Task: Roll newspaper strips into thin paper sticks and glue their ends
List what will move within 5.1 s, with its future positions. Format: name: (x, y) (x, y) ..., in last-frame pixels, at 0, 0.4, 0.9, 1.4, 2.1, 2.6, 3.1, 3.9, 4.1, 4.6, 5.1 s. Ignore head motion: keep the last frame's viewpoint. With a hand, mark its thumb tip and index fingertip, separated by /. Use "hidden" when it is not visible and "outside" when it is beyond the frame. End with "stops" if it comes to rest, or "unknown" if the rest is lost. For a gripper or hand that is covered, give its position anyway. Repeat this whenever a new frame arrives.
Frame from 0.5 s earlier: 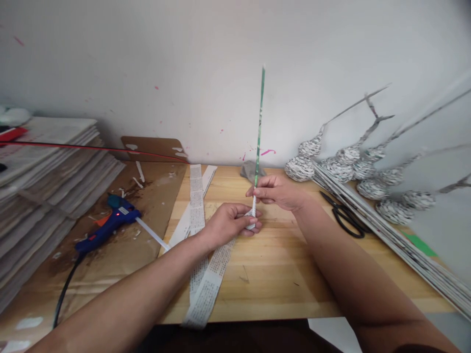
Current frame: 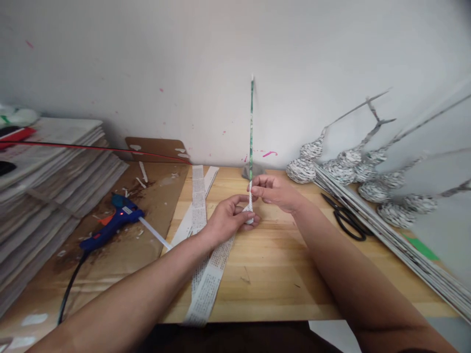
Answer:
green and white rolled paper stick: (252, 145) (246, 143) (212, 127) (183, 152) (191, 162) (196, 159) (182, 152) (181, 146) (195, 158) (199, 124) (314, 132)
long newspaper strip: (213, 275) (210, 274) (199, 280) (215, 276) (216, 275) (212, 275) (212, 275) (210, 272) (210, 271) (207, 274) (203, 285)
left hand: (259, 213)/(255, 202) (254, 209)/(249, 190) (254, 205)/(254, 202) (251, 199)/(249, 203) (248, 201)/(245, 205) (246, 198)/(243, 203) (247, 198)/(241, 203) (246, 197)/(243, 204) (247, 200)/(242, 207) (248, 208)/(244, 212) (248, 216)/(248, 220)
right hand: (250, 190)/(250, 191) (246, 204)/(249, 208) (253, 209)/(251, 212) (251, 203)/(251, 204) (251, 207)/(244, 200) (251, 210)/(239, 198) (250, 211)/(238, 202) (246, 206)/(245, 209) (243, 210)/(246, 215) (248, 219)/(254, 221) (257, 216)/(252, 209)

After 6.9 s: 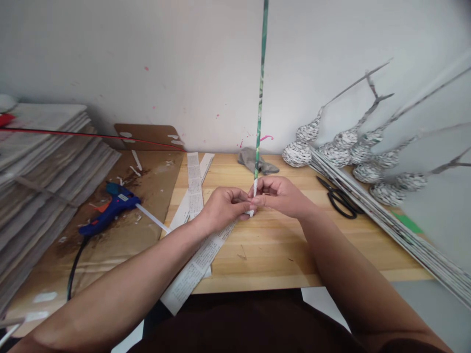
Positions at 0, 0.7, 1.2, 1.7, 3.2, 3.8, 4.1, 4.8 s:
green and white rolled paper stick: (261, 108) (266, 113) (261, 119) (274, 115) (395, 114) (374, 148) (356, 163) (297, 179)
long newspaper strip: (201, 260) (199, 257) (199, 255) (199, 255) (231, 164) (223, 170) (222, 166) (219, 165)
left hand: (260, 206)/(254, 207) (262, 209)/(257, 209) (261, 211)/(258, 210) (261, 208)/(257, 209) (193, 161)/(192, 151) (259, 182)/(255, 181) (247, 178)/(246, 180) (240, 173)/(238, 175)
right hand: (252, 200)/(254, 197) (256, 199)/(251, 200) (255, 202)/(259, 202) (257, 203)/(257, 198) (277, 161)/(284, 166) (262, 171)/(266, 174) (253, 177)/(258, 180) (240, 192)/(243, 195)

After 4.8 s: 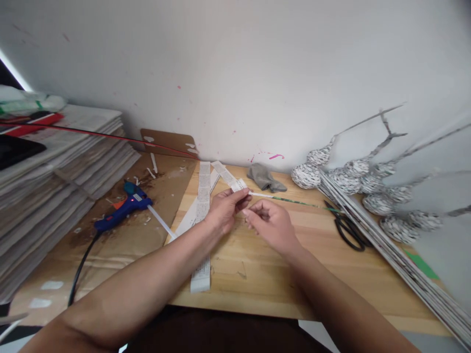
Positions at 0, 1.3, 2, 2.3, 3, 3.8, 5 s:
green and white rolled paper stick: (305, 204) (320, 240) (353, 281) (371, 297) (275, 224) (329, 256) (329, 252)
left hand: (250, 190)/(248, 191) (254, 194)/(251, 199) (259, 199)/(253, 202) (261, 202)/(256, 203) (261, 202)/(255, 206) (253, 197)/(250, 200) (252, 197)/(251, 197)
right hand: (248, 209)/(250, 211) (261, 206)/(258, 207) (259, 208)/(258, 213) (258, 209)/(260, 213) (258, 210)/(260, 216) (258, 210)/(257, 211) (259, 211)/(260, 216)

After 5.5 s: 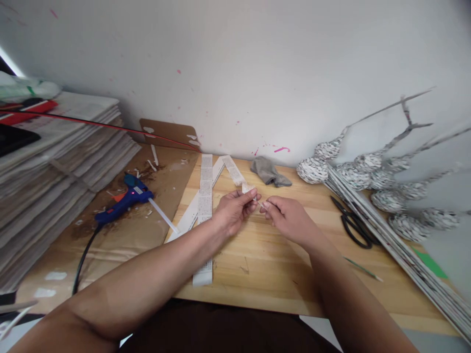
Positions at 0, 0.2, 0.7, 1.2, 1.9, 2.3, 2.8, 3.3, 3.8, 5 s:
green and white rolled paper stick: (347, 260) (349, 266) (338, 250) (326, 241) (340, 253) (367, 286) (264, 211) (355, 265) (341, 259) (336, 249)

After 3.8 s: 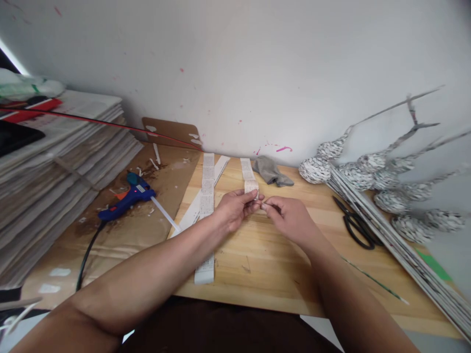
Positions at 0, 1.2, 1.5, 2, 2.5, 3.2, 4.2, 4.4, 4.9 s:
green and white rolled paper stick: (344, 260) (339, 250) (349, 261) (333, 246) (343, 256) (343, 259) (342, 258) (368, 285) (339, 251)

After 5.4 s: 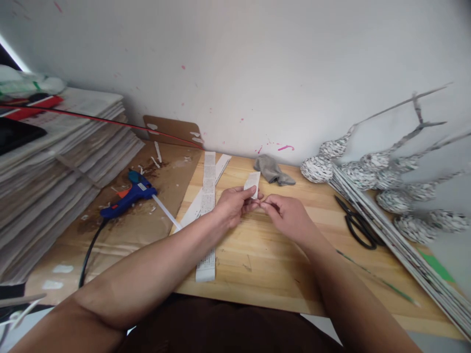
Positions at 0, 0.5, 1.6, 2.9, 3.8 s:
green and white rolled paper stick: (341, 253) (353, 263) (361, 273) (341, 247) (342, 250)

